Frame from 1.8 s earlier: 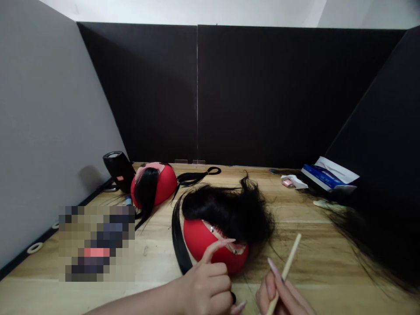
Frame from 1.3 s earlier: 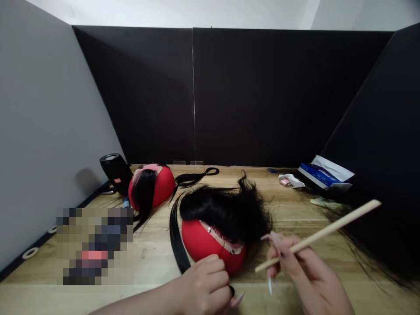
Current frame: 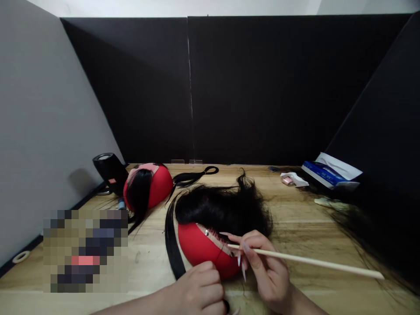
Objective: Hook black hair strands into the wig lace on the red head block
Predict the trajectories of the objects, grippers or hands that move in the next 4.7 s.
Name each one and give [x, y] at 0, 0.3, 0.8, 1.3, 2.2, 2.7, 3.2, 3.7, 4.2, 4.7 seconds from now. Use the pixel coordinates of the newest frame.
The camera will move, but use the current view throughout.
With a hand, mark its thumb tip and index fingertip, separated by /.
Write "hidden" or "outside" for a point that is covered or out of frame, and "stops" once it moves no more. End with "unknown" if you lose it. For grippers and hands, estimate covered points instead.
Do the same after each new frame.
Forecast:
wooden ventilating hook: [304, 260] [305, 259] [312, 277] [309, 284] [310, 280] [296, 251] [290, 244] [285, 240] [282, 232] [280, 233]
long black hair bundle: [174, 255] [174, 255] [174, 255] [174, 254] [174, 255] [173, 255] [182, 264] [181, 267] [172, 244] [172, 243]
left hand: [232, 310]/[214, 313] [233, 310]/[214, 313] [232, 299]/[214, 309] [227, 292]/[213, 306] [230, 292]/[213, 305] [229, 294]/[214, 306] outside outside [224, 263]/[222, 262] [223, 259]/[221, 259]
right hand: [248, 247]/[241, 259] [248, 247]/[240, 256] [246, 253]/[240, 261] [246, 256]/[239, 263] [245, 255]/[239, 263] [245, 245]/[239, 257] [251, 241]/[240, 255] [248, 238]/[239, 252] [248, 233]/[242, 250] [249, 234]/[238, 249]

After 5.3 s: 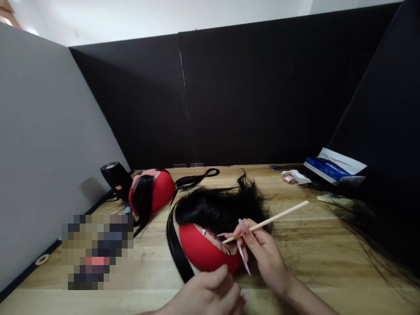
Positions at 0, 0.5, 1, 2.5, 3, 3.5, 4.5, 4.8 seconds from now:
left hand: [237, 290]/[233, 294] [245, 300]/[227, 303] [244, 299]/[227, 305] [244, 301]/[227, 308] [245, 304]/[226, 307] [244, 301]/[226, 306] outside outside

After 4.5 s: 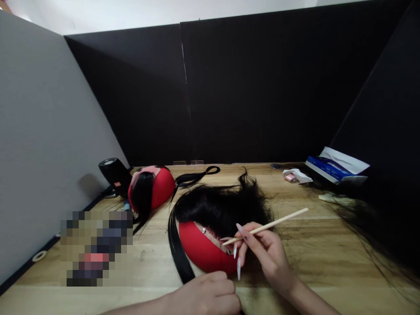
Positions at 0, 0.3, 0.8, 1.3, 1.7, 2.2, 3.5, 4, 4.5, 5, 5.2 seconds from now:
wooden ventilating hook: [266, 227] [267, 226] [265, 225] [263, 221] [263, 221] [267, 223] [358, 169] [276, 245] [238, 280] [247, 301] [254, 308]
left hand: outside outside outside outside outside outside outside outside outside [226, 314]/outside outside
right hand: [242, 231]/[236, 238] [242, 231]/[236, 238] [243, 228]/[237, 237] [238, 227]/[240, 238] [236, 228]/[240, 239] [241, 224]/[240, 237] [334, 164]/[313, 189] unknown

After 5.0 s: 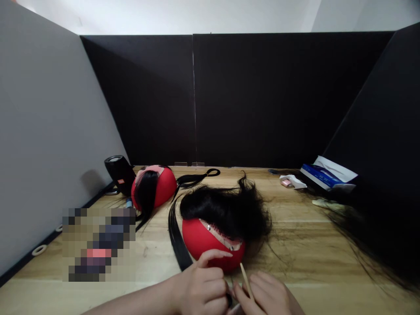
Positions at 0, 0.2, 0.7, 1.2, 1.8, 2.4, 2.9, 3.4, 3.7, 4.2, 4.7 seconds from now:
wooden ventilating hook: [249, 291] [256, 297] [280, 281] [281, 285] [333, 255] [331, 243] [273, 245] [297, 252] [321, 249] [279, 252] [289, 252]
long black hair bundle: [180, 251] [179, 250] [179, 248] [179, 248] [180, 251] [177, 242] [177, 203] [202, 265] [207, 267] [206, 281] [201, 284]
left hand: [232, 301]/[214, 307] [237, 304]/[215, 306] [235, 299]/[217, 301] [238, 303]/[220, 305] [245, 308]/[225, 306] [227, 270]/[232, 278] [239, 209]/[237, 222] [242, 212]/[236, 237] [233, 205]/[219, 236] [230, 199]/[213, 231] [228, 196]/[213, 228]
right hand: [244, 291]/[233, 290] [249, 289]/[236, 293] [265, 289]/[251, 267] [272, 282]/[257, 280] [285, 215]/[281, 212] [274, 193]/[271, 198] [231, 227]/[217, 180] [234, 220]/[219, 215] [249, 215]/[239, 211] [232, 232]/[224, 231] [232, 215]/[228, 232]

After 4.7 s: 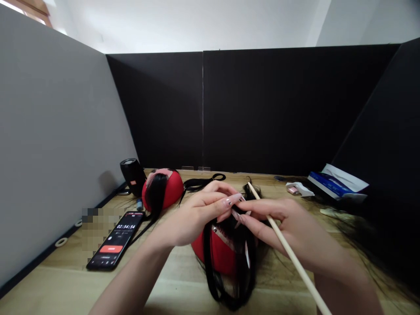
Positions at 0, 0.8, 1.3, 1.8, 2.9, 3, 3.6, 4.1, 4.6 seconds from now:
wooden ventilating hook: [289, 249] [329, 251] [334, 205] [383, 186] [264, 275] [259, 278] [236, 277] [289, 269] [288, 268]
long black hair bundle: [211, 271] [198, 246] [153, 228] [218, 277] [183, 290] [227, 289] [215, 288] stops
left hand: [235, 198]/[221, 225] [193, 171]/[169, 201] [164, 159]/[159, 192] [240, 249]/[224, 269] [230, 297]/[215, 295] [223, 296]/[215, 296] [225, 276]/[215, 279] stops
right hand: [238, 215]/[234, 231] [270, 217]/[259, 213] [302, 178]/[299, 170] [384, 153]/[313, 165] [253, 271]/[240, 273] [250, 277]/[238, 277] [234, 294]/[231, 293] [248, 246]/[246, 261] [246, 245]/[243, 257]

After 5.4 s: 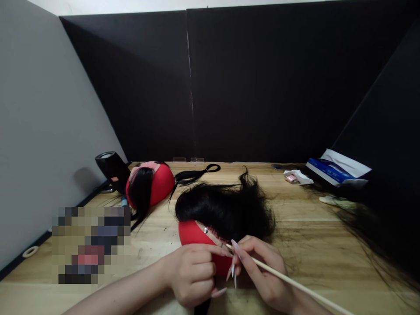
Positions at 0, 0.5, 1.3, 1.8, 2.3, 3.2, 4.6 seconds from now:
wooden ventilating hook: [290, 280] [285, 279] [291, 280] [294, 262] [277, 237] [274, 232] [270, 235]
long black hair bundle: [202, 307] [203, 306] [203, 307] [203, 307] [203, 307] outside outside
left hand: [218, 290]/[205, 290] [219, 286]/[206, 288] [220, 284]/[206, 288] [219, 288]/[205, 291] [218, 289]/[206, 288] [227, 278]/[224, 272] outside
right hand: [238, 251]/[237, 266] [238, 251]/[236, 263] [237, 249]/[236, 262] [239, 240]/[239, 257] [243, 233]/[236, 243] [245, 238]/[235, 256] [245, 239]/[238, 251]

